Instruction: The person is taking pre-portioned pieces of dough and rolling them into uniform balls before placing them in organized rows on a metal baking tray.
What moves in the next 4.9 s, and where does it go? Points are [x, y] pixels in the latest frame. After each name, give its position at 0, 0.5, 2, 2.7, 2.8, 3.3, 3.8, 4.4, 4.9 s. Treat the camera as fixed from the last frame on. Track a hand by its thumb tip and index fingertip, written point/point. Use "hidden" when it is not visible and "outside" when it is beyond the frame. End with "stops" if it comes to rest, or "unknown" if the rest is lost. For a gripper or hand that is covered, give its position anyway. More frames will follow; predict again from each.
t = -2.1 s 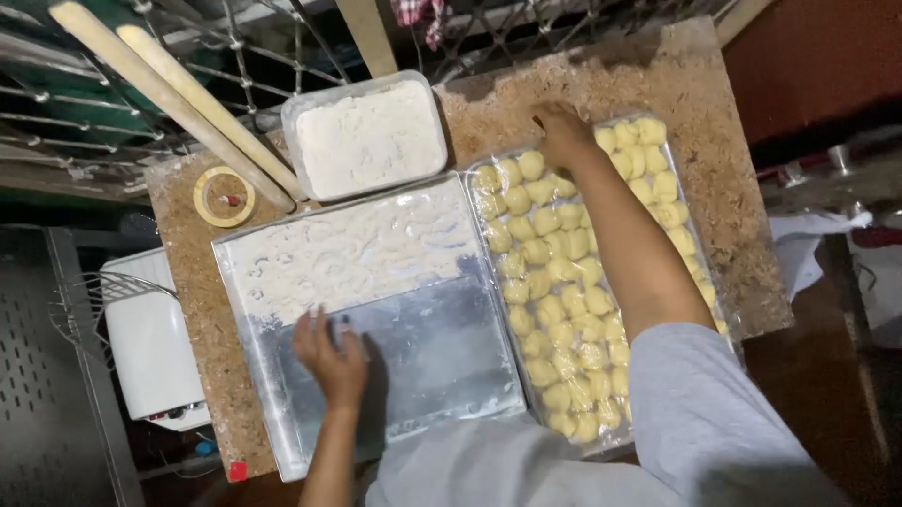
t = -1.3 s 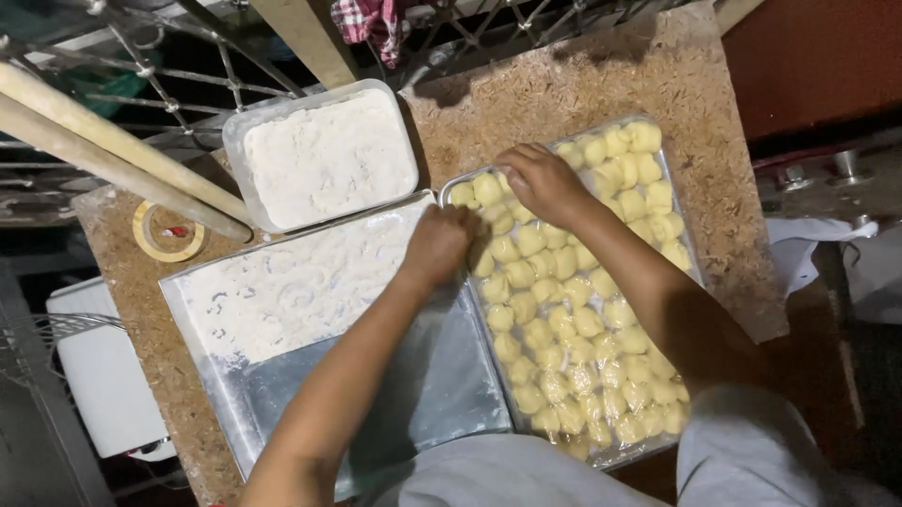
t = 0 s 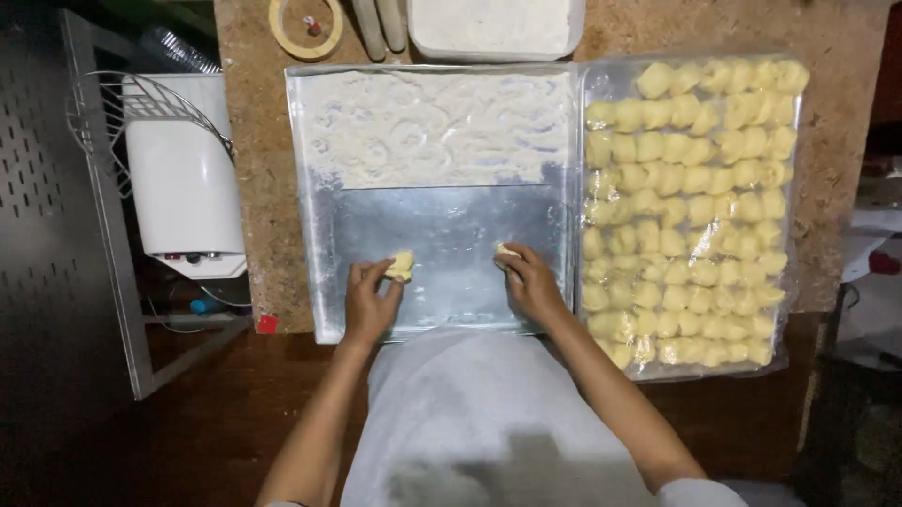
left hand: [398, 283]/[393, 264] [442, 242]/[429, 205] [409, 232]/[405, 221] [408, 270]/[411, 256] [420, 250]/[421, 236] [400, 229]/[401, 222] [382, 250]/[383, 245] [427, 250]/[425, 247] [399, 228]/[393, 230]
right hand: [511, 271]/[499, 257] [474, 237]/[495, 205] [491, 232]/[492, 225] [476, 266]/[471, 251] [469, 250]/[466, 243] [487, 234]/[491, 225] [509, 247]/[505, 241] [455, 249]/[461, 246] [485, 233]/[494, 234]

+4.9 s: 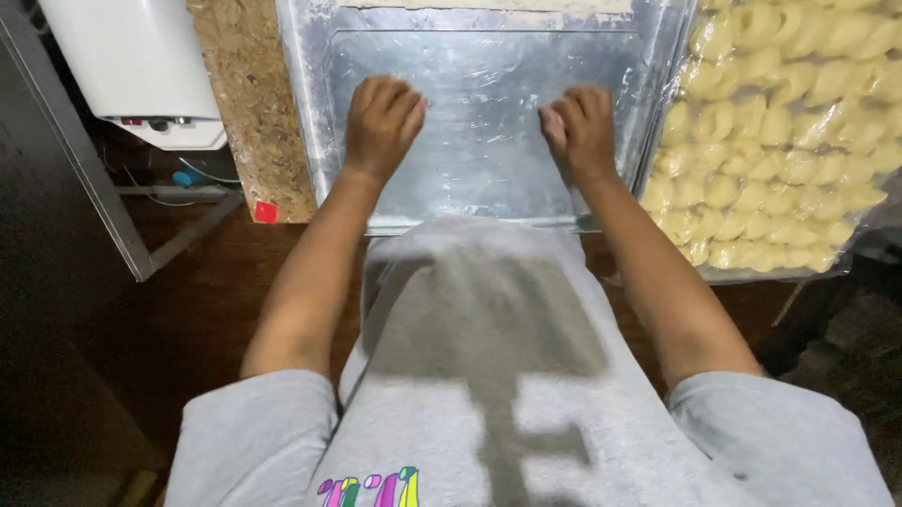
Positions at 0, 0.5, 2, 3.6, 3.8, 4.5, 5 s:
yellow dough piece: hidden hidden [537, 149] [528, 118] stops
left hand: [425, 97]/[417, 100] [453, 154]/[447, 151] [452, 102]/[446, 103] [392, 122]/[356, 72] [394, 119]/[359, 69] [406, 125]/[374, 77] [413, 123]/[384, 78]
right hand: [542, 109]/[554, 111] [524, 138]/[532, 140] [509, 146]/[526, 133] unknown

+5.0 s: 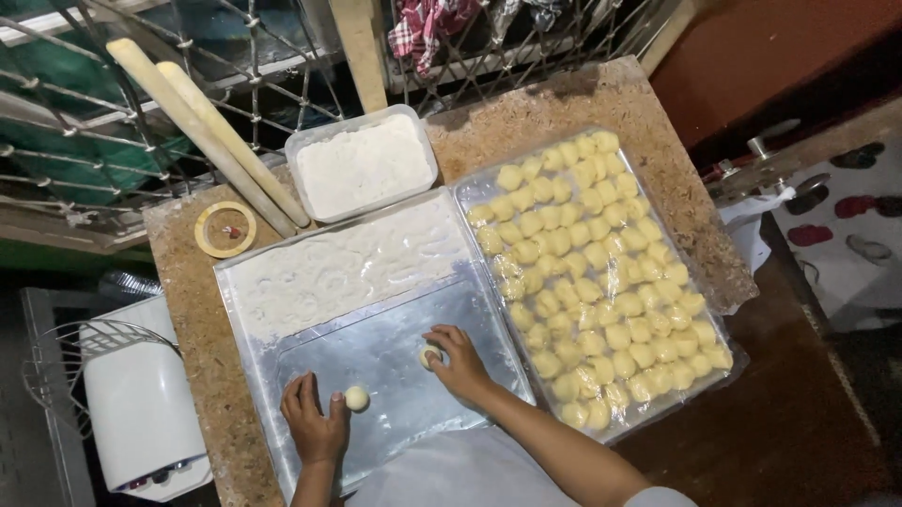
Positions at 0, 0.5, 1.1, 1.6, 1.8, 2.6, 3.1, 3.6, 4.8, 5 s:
left hand: [335, 395]/[311, 374] [322, 391]/[301, 373] [317, 380]/[297, 366] [322, 382]/[301, 369] [323, 382]/[304, 369] [360, 396]/[335, 385] [370, 386]/[368, 388] [358, 371]/[355, 371] [368, 402]/[306, 383] [365, 402]/[306, 383]

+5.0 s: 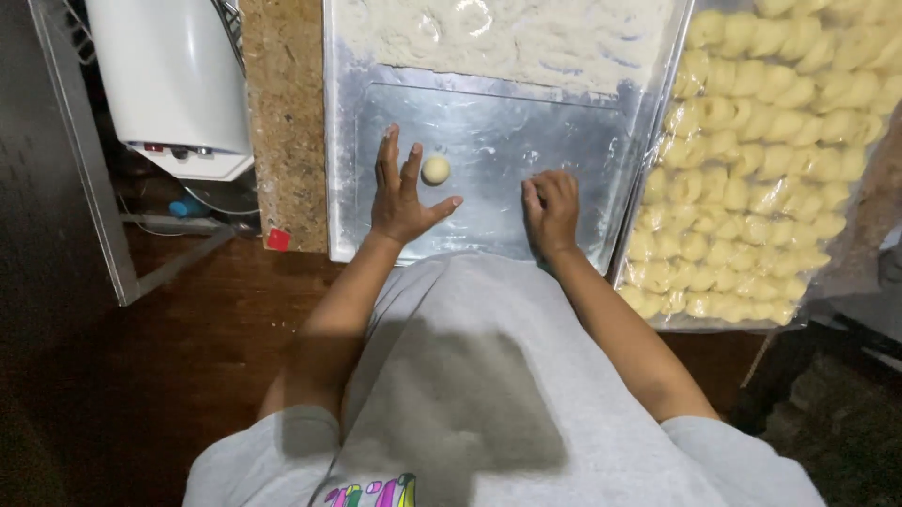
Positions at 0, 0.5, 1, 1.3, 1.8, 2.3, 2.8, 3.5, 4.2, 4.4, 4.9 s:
yellow dough piece: hidden [546, 173] [529, 212] [519, 223] [521, 244] [520, 228] [517, 231] [518, 219] [521, 181] [519, 161] [491, 75]
left hand: [463, 194]/[417, 141] [467, 193]/[425, 137] [536, 241]/[541, 202] [524, 253]/[518, 206] [520, 248]/[529, 212] [521, 230]/[529, 207] [517, 228]/[529, 206] [513, 203]/[529, 204] [518, 192]/[517, 161] [525, 179]/[511, 133] [496, 91]/[485, 55]
right hand: [527, 179]/[531, 181] [540, 178]/[547, 161] [553, 219]/[563, 178] [535, 231]/[545, 210] [536, 254]/[539, 241] [537, 247]/[542, 222] [532, 243]/[532, 226] [538, 234]/[534, 215] [543, 194]/[542, 180] [542, 167]/[543, 156] [523, 104]/[526, 70]

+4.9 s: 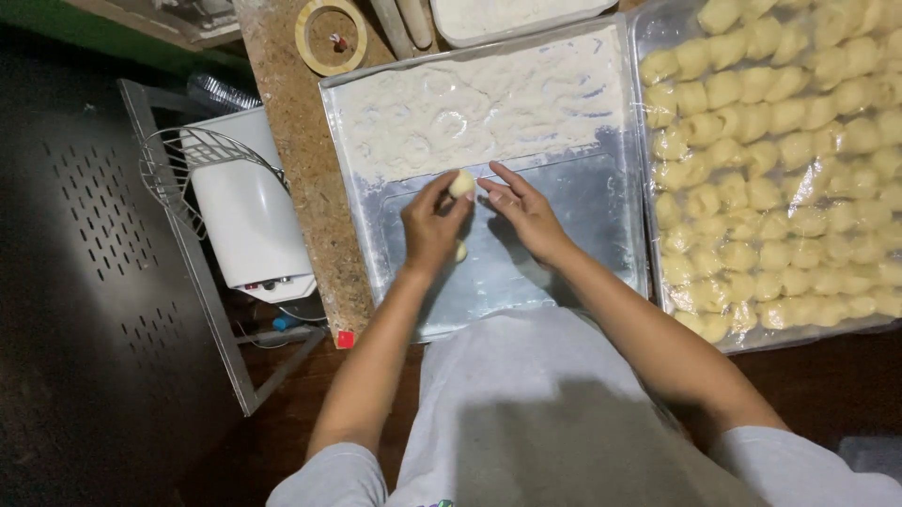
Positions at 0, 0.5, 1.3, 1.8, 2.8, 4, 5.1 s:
yellow dough piece: [461, 251] [461, 251] [465, 243] [525, 280] [516, 269] [396, 108] [367, 97]
yellow dough piece: [461, 183] [352, 99] [341, 100] stops
left hand: [469, 193]/[453, 170] [348, 113]/[348, 99] [444, 273]/[419, 246] [525, 320]/[513, 286] [519, 294]/[507, 257] [412, 120]/[407, 97] [526, 285]/[519, 258]
right hand: [492, 196]/[491, 167] [530, 237]/[529, 211] [459, 258]/[452, 236] [533, 311]/[543, 257] [530, 285]/[528, 271] [557, 211]/[573, 179] outside

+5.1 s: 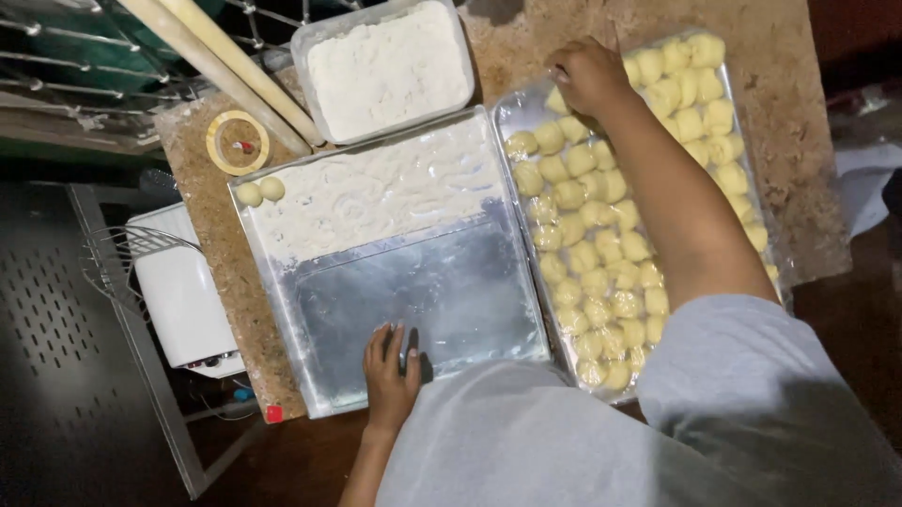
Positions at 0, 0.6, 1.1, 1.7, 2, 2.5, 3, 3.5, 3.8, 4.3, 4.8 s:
yellow dough piece: [560, 99] [565, 90] [480, 187] [388, 316] [368, 323] [366, 327] [355, 319] hidden hidden hidden hidden
yellow dough piece: [596, 77] [596, 77] [596, 77] [586, 76] [590, 77] [598, 58] [437, 280] [451, 291] [459, 297] [459, 287] hidden
left hand: [410, 348]/[400, 323] [436, 282]/[428, 257] [496, 214]/[451, 166] [399, 314]/[382, 302] [380, 323]/[361, 310] [366, 336]/[353, 316] [388, 325]/[361, 289] [380, 322]/[360, 292] [356, 322]/[350, 297] [379, 334]/[377, 321] [380, 307]/[380, 293]
right hand: [558, 71]/[550, 68] [561, 104]/[576, 91] [495, 172]/[494, 158] [593, 84]/[589, 53] [587, 86]/[586, 52] [592, 73]/[582, 51] [417, 311]/[429, 275] [422, 306]/[423, 280] [448, 300]/[440, 280] [440, 314]/[430, 301] [424, 301]/[421, 291]

